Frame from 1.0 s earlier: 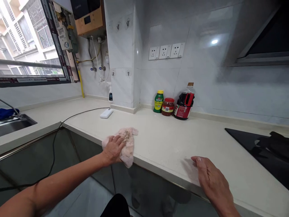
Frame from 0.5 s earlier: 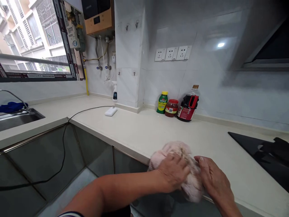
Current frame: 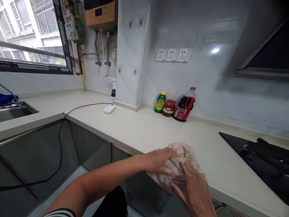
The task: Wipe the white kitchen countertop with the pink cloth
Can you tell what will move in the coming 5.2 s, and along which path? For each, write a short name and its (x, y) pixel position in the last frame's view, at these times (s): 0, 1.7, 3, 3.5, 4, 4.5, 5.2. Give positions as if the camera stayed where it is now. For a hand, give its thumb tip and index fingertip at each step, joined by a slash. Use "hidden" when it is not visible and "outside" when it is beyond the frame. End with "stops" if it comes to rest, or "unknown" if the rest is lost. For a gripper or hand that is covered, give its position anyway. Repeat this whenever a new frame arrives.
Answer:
pink cloth: (178, 166) (218, 182) (235, 186) (220, 168) (204, 144) (157, 140) (199, 148)
left hand: (173, 170)/(178, 157) (145, 140)/(142, 138) (144, 139)/(140, 138) (144, 141)/(141, 138) (144, 141)/(142, 137) (143, 140)/(142, 130) (145, 141)/(143, 136)
right hand: (175, 180)/(180, 164) (218, 199)/(218, 184) (241, 198)/(234, 180) (210, 164)/(213, 155) (196, 138)/(200, 137) (148, 140)/(148, 133) (195, 147)/(194, 142)

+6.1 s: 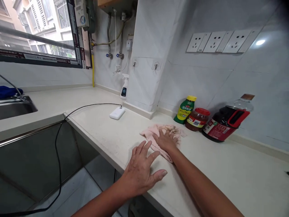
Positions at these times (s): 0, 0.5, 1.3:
pink cloth: (163, 137) (166, 180) (179, 169)
left hand: (165, 174)/(161, 154) (159, 165)/(157, 159) (164, 174)/(160, 155)
right hand: (153, 133)/(160, 130) (161, 188)/(158, 168) (168, 164)/(171, 153)

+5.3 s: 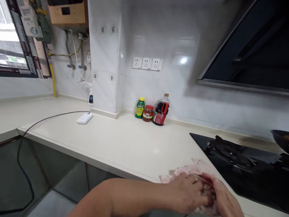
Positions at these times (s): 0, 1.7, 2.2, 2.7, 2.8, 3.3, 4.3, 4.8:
pink cloth: (194, 181) (158, 169) (111, 160) (64, 141) (63, 143) (122, 161) (82, 147) (76, 146)
left hand: (200, 207)/(207, 201) (174, 202)/(168, 182) (109, 177)/(111, 159) (56, 155)/(64, 140) (61, 157)/(66, 140) (121, 183)/(126, 165) (79, 163)/(83, 145) (74, 161)/(79, 145)

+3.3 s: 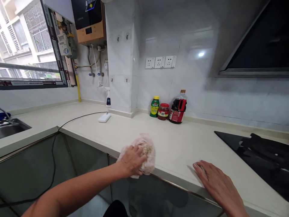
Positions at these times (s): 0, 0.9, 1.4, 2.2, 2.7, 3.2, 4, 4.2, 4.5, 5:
pink cloth: (141, 154) (105, 141) (99, 139) (177, 166) (170, 167) (146, 156) (162, 163) (165, 165) (171, 168) (152, 160)
left hand: (141, 174)/(145, 158) (103, 154)/(105, 139) (99, 153)/(102, 139) (190, 192)/(190, 174) (146, 150)/(147, 142) (137, 143)/(135, 144) (140, 146)/(137, 145) (140, 147)/(137, 145) (140, 147)/(137, 146) (136, 142)/(134, 143)

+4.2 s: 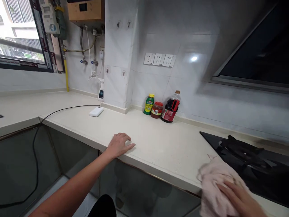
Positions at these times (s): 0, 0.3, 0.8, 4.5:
pink cloth: (157, 163) (162, 165) (144, 157) (197, 147)
left hand: (134, 145)/(130, 142) (133, 145)/(130, 143) (130, 139)/(127, 141) (131, 146)/(131, 141)

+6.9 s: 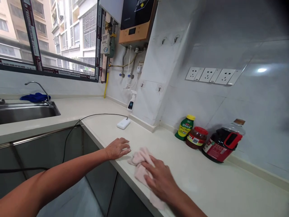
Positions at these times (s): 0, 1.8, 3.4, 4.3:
pink cloth: (145, 172) (197, 164) (125, 143) (168, 212)
left hand: (130, 151)/(130, 149) (130, 153)/(129, 150) (121, 141)/(121, 133) (127, 142)/(125, 145)
right hand: (148, 175)/(143, 164) (188, 156)/(192, 152) (121, 145)/(120, 138) (180, 215)/(173, 197)

